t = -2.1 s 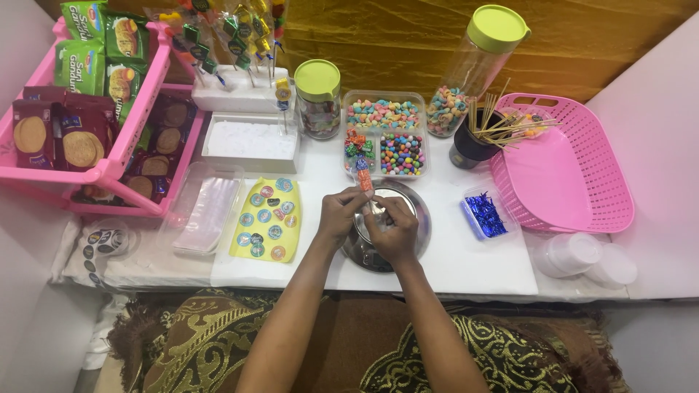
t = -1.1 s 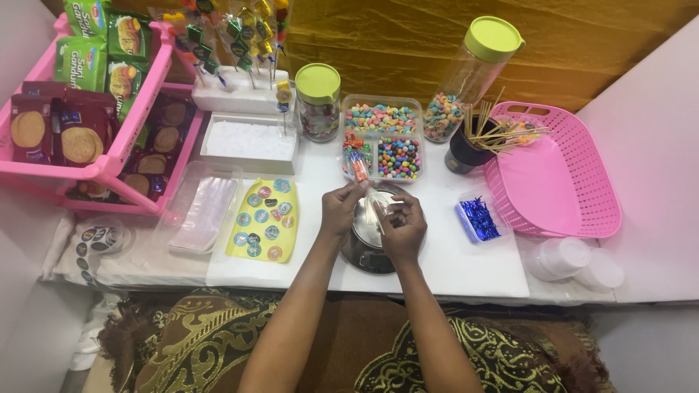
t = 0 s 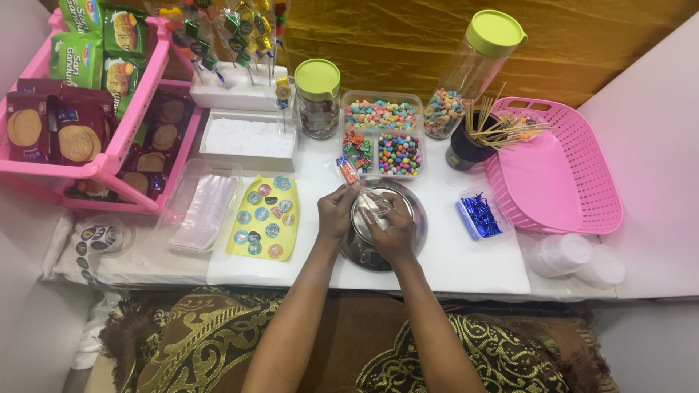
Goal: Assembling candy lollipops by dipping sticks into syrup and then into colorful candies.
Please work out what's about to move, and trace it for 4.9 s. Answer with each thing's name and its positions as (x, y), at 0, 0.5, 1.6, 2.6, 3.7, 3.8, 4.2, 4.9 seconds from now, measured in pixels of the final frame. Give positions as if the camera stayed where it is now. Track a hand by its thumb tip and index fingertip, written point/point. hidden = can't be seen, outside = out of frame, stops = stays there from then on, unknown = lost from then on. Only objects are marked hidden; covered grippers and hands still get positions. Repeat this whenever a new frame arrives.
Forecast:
candy skewer in clear plastic sleeve: (354, 181) (359, 182) (351, 180) (350, 181) (371, 185) (374, 186) (384, 200) (386, 201)
left hand: (361, 184)/(364, 192) (367, 185)/(369, 196) (360, 182)/(363, 190) (358, 181)/(362, 192) (378, 191)/(378, 195) (382, 196)/(380, 198) (387, 212)/(387, 214) (389, 212)/(388, 216)
right hand: (364, 210)/(368, 201) (361, 207)/(368, 205) (375, 208)/(369, 213) (356, 222)/(363, 197) (405, 204)/(394, 206) (401, 203)/(390, 206) (389, 204)/(389, 191) (438, 192)/(435, 186)

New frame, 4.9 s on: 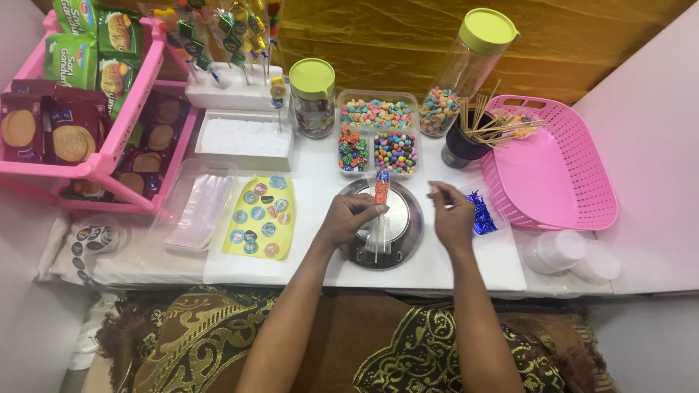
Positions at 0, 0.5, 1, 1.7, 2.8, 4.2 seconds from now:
blue metallic twist tie: hidden hidden hidden hidden (478, 214) (374, 203)
right hand: (433, 190)/(430, 184) (475, 219)/(476, 216) (480, 216)/(480, 213) (490, 208)/(491, 196) (484, 221)/(479, 213) (390, 210)/(383, 207)

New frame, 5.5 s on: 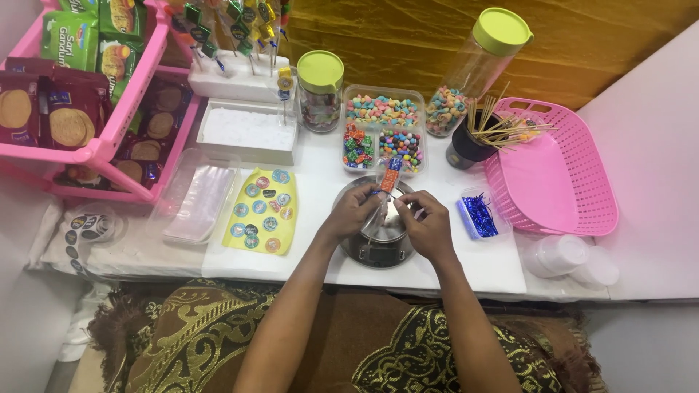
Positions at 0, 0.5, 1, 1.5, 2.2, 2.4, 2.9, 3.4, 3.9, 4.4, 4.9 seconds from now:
left hand: (385, 198)/(390, 200) (382, 198)/(388, 198) (383, 194)/(390, 197) (384, 191)/(391, 196) (382, 190)/(379, 187) (380, 186)/(378, 182) (384, 186)/(382, 182) (384, 185)/(379, 184) (386, 185)/(385, 183) stops
right hand: (396, 203)/(397, 202) (394, 197)/(395, 196) (395, 195)/(396, 191) (388, 195)/(387, 191) (387, 193)/(387, 189) (385, 190)/(386, 187) (389, 187)/(386, 184) (387, 187)/(387, 183) (388, 188)/(387, 184) (388, 187)/(390, 183) (386, 188)/(385, 186)

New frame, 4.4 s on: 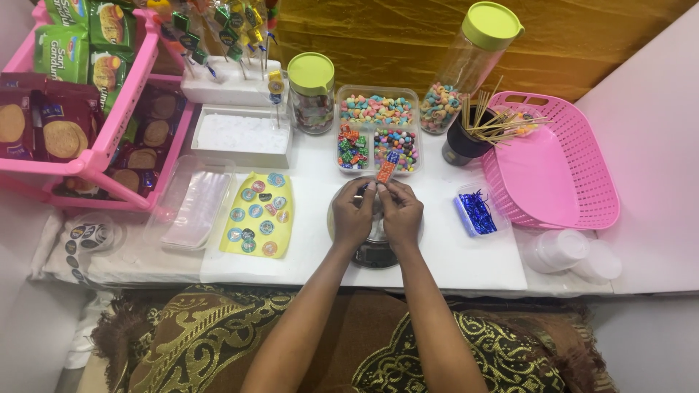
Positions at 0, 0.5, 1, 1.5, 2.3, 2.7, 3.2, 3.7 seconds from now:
right hand: (379, 188)/(382, 183) (378, 189)/(377, 187) (384, 186)/(381, 182) (382, 186)/(377, 184) (372, 182)/(369, 185) (367, 186)/(367, 188) (369, 186)/(371, 182) (369, 183)/(371, 189)

